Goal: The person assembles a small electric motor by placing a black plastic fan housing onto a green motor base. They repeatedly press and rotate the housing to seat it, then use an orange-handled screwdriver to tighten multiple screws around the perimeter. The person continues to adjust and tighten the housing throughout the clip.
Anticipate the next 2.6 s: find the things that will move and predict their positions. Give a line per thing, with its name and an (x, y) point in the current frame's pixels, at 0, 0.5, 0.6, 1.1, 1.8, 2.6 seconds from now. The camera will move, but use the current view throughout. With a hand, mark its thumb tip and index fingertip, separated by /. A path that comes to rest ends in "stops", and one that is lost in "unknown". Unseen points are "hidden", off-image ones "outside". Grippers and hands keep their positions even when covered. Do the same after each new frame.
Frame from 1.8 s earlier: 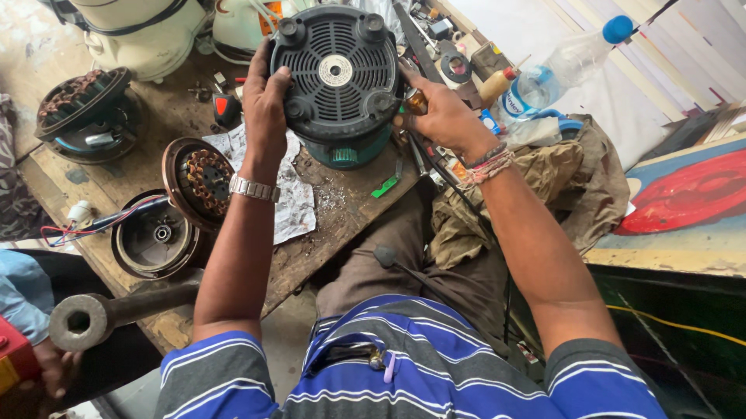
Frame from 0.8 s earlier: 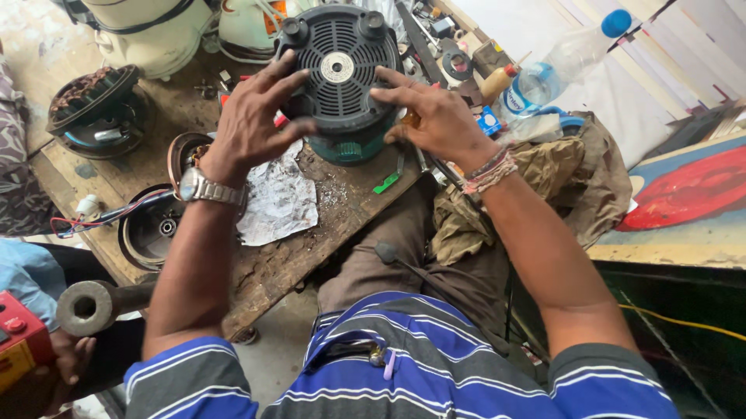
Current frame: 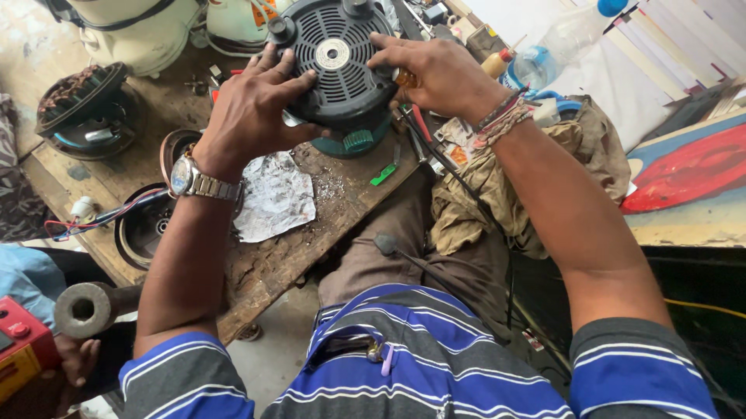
orange-handled screwdriver: (404, 79) (405, 87) (405, 89) (404, 93) (443, 85) (396, 29)
left hand: (320, 136)/(314, 74) (321, 145)/(314, 77) (322, 146)/(313, 76) (329, 141)/(303, 68) (346, 126)/(329, 76) (345, 133)/(338, 80)
right hand: (394, 103)/(375, 62) (396, 113)/(370, 70) (397, 113)/(370, 70) (403, 102)/(371, 65) (441, 111)/(434, 78) (381, 71)/(384, 20)

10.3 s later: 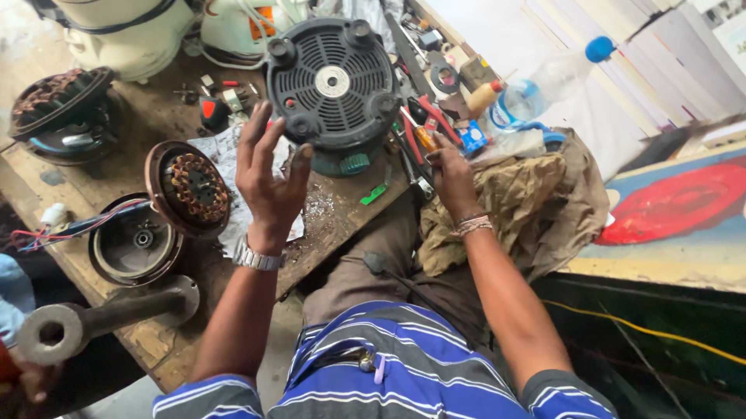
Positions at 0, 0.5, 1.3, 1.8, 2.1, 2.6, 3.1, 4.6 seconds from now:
left hand: (312, 146)/(283, 118) (308, 154)/(255, 76) (329, 154)/(255, 71) (321, 154)/(257, 71) (317, 140)/(260, 74) (326, 141)/(262, 67) (342, 158)/(322, 107) (351, 151)/(337, 102)
right hand: (435, 159)/(433, 152) (378, 155)/(394, 63) (385, 141)/(392, 56) (385, 142)/(396, 62) (390, 108)/(390, 68) (383, 113)/(396, 53) (389, 142)/(367, 85) (438, 157)/(443, 140)

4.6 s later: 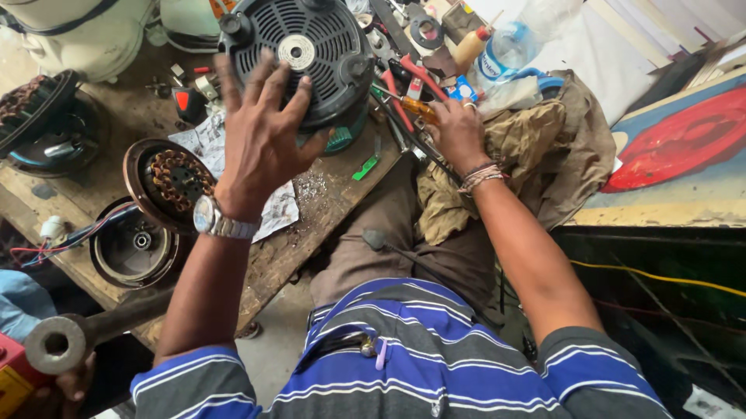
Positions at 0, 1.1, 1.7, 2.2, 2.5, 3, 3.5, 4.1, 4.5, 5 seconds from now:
black round vented housing: (296, 54) (302, 63) (288, 17) (317, 40) (313, 47) (293, 70) outside (295, 31) (290, 31) (295, 42)
orange-handled screwdriver: (418, 109) (456, 14) (409, 51) (341, 155) (289, 142) (402, 61) outside (404, 125) (349, 142) (355, 156)
black power cord: (449, 175) (449, 175) (449, 175) (420, 172) (431, 175) (431, 175) (431, 175) (379, 124) (332, 123) (353, 116)
left hand: (329, 132)/(307, 82) (293, 115)/(249, 65) (229, 52)/(214, 19) outside outside (218, 114)/(189, 94) outside (224, 24)/outside (220, 22)/(221, 11) (225, 33)/outside
right hand: (430, 128)/(433, 110) (432, 27)/(440, 20) (376, 67)/(388, 78) (311, 183)/(308, 130) (271, 178)/(270, 131) (380, 97)/(374, 29) (363, 13)/outside (383, 129)/(384, 85) (356, 134)/(340, 117) (361, 147)/(337, 120)

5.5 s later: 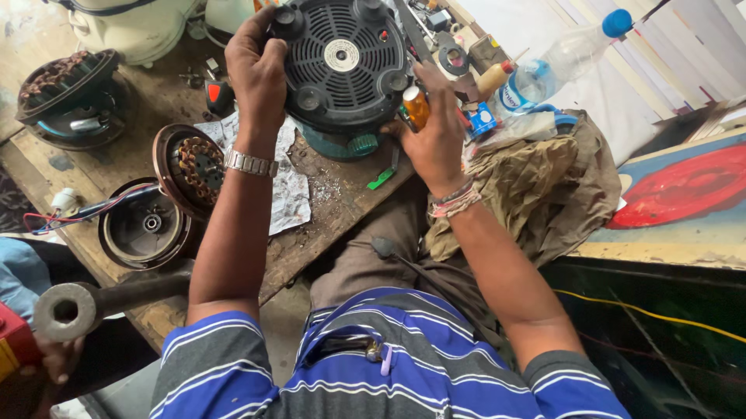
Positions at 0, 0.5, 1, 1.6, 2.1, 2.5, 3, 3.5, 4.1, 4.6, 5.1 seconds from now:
green motor base: (346, 140) (346, 140) (363, 132) (377, 118) (378, 127) (383, 124) (374, 132) (344, 139) stops
orange-handled screwdriver: (416, 108) (414, 95) (420, 102) (429, 106) (427, 79) (426, 77) (424, 84) (392, 125) (411, 97) stops
left hand: (278, 39)/(274, 3) (280, 50)/(276, 14) (310, 50)/(288, 1) (348, 116)/(344, 71) (352, 145)/(364, 74) (362, 151)/(368, 72) (368, 140)/(369, 69) (268, 51)/(263, 19) (323, 110)/(303, 53) (324, 138)/(310, 59) (326, 124)/(302, 61)
right hand: (382, 126)/(414, 76) (390, 125)/(404, 71) (389, 125)/(408, 73) (400, 114)/(408, 91) (397, 84)/(404, 88) (399, 85)/(405, 87) (395, 84)/(404, 88) (368, 146)/(386, 82) (382, 126)/(388, 70) (387, 121)/(392, 71) (394, 138)/(395, 61)

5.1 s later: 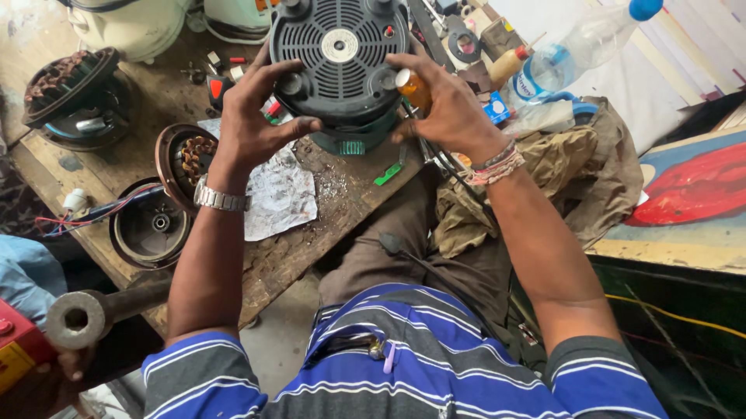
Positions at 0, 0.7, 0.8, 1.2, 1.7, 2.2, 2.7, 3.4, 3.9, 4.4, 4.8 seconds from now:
black round vented housing: (339, 49) (340, 57) (337, 57) (340, 59) (336, 57) (316, 55) (305, 56) (306, 56) (312, 66) stops
green motor base: (350, 136) (350, 136) (350, 136) (350, 136) (350, 136) (332, 135) (335, 127) (345, 126) stops
orange-handled screwdriver: (413, 90) (408, 100) (404, 97) (402, 98) (401, 95) (356, 167) (417, 26) (404, 12) (403, 55) (407, 54) (399, 93)
black power cord: (460, 186) (460, 186) (460, 186) (460, 186) (460, 186) (460, 186) (464, 184) (451, 172) (457, 164) (452, 168) (459, 165)
left hand: (323, 125)/(297, 61) (316, 138)/(296, 70) (315, 137)/(296, 69) (310, 140)/(294, 77) (313, 101)/(290, 71) (268, 59)/(249, 9) (258, 40)/(227, 2) (290, 41)/(238, 15) (305, 55)/(267, 11) (312, 56)/(266, 13) (332, 46)/(292, 2)
right hand: (394, 138)/(393, 58) (387, 123)/(389, 71) (381, 126)/(389, 71) (377, 129)/(391, 75) (380, 135)/(395, 84) (343, 182)/(340, 118) (384, 42)/(394, 45) (384, 27)/(398, 3) (388, 73)/(402, 58) (385, 83)/(408, 71) (377, 112)/(391, 92)

